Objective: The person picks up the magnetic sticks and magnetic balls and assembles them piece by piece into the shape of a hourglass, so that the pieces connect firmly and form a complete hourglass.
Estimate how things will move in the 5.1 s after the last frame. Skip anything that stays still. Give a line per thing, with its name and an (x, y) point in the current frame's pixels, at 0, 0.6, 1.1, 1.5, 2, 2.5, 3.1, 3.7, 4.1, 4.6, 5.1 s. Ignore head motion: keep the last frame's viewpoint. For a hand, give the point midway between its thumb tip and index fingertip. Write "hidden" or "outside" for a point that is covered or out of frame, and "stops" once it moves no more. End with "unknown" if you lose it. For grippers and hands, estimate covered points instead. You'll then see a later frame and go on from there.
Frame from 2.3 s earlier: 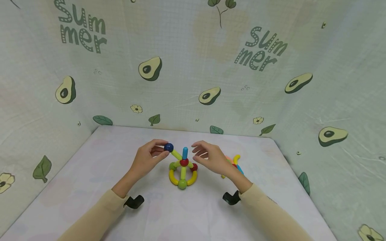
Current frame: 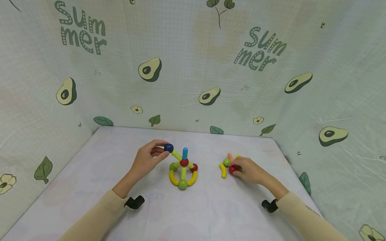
red magnetic ball: (232, 170) (228, 164) (207, 151) (194, 145) (188, 144) stops
right hand: (233, 172) (228, 168) (208, 154) (194, 147) (188, 146) (186, 148) (185, 147) (188, 147) (205, 148) (234, 160) (242, 166)

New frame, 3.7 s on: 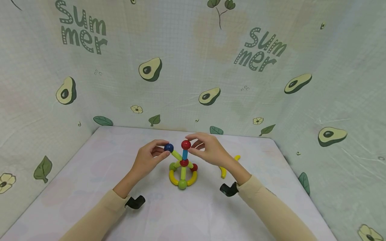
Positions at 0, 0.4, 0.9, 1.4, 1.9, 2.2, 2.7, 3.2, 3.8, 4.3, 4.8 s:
yellow curved magnetic stick: (224, 172) (224, 172) (224, 172) (224, 172) (224, 172) (224, 172) (224, 172) (224, 172) (217, 171) (213, 172) (212, 169)
right hand: (188, 146) (205, 148) (234, 160) (242, 166) (239, 169) (238, 169) (235, 169) (226, 172) (218, 174) (214, 174) (213, 171)

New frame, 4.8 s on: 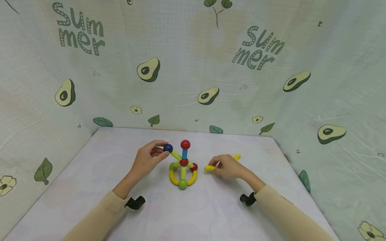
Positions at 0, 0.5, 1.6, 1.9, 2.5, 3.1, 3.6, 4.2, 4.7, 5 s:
red magnetic ball: (185, 145) (185, 145) (185, 145) (188, 145) (191, 145) (194, 144) (195, 145) (193, 145) (193, 142) (192, 141)
yellow curved magnetic stick: (211, 168) (207, 153) (190, 131) (188, 129) (187, 130) (184, 133) (182, 138) stops
right hand: (212, 171) (208, 156) (189, 131) (187, 130) (187, 132) (186, 134) (183, 139) (181, 140) (188, 142) (187, 142)

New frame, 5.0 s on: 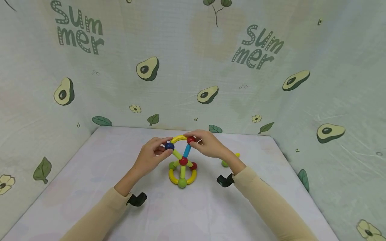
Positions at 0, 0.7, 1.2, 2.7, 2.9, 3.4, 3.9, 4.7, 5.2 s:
blue straight magnetic stick: hidden hidden hidden (239, 168) (239, 168) (240, 170) (240, 172) (209, 154) (189, 151)
right hand: (187, 141) (183, 140) (183, 140) (238, 168) (238, 168) (240, 170) (239, 172) (209, 155) (189, 152)

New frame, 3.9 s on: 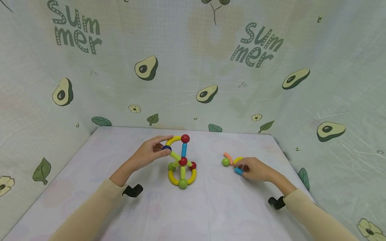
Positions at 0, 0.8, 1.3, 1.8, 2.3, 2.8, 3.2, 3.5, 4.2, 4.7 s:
blue straight magnetic stick: (239, 171) (208, 153) (188, 151) (183, 152) stops
green magnetic ball: (226, 162) (226, 162) (226, 162) (226, 162) (226, 162) (226, 162) (226, 162) (226, 162) (222, 164) (207, 151)
right hand: (239, 172) (208, 155) (188, 152) (183, 153) (182, 154) (194, 154) (219, 160) (226, 163) (223, 167) (206, 154)

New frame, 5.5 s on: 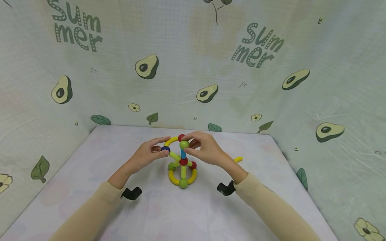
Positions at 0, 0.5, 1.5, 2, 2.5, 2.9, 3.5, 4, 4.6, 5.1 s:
yellow curved magnetic stick: (238, 159) (238, 159) (238, 159) (238, 159) (237, 160) (238, 164) (236, 170) (234, 168) (217, 146) (204, 135)
right hand: (183, 147) (183, 146) (212, 148) (235, 157) (237, 164) (238, 168) (237, 172) (236, 170) (216, 146) (202, 135)

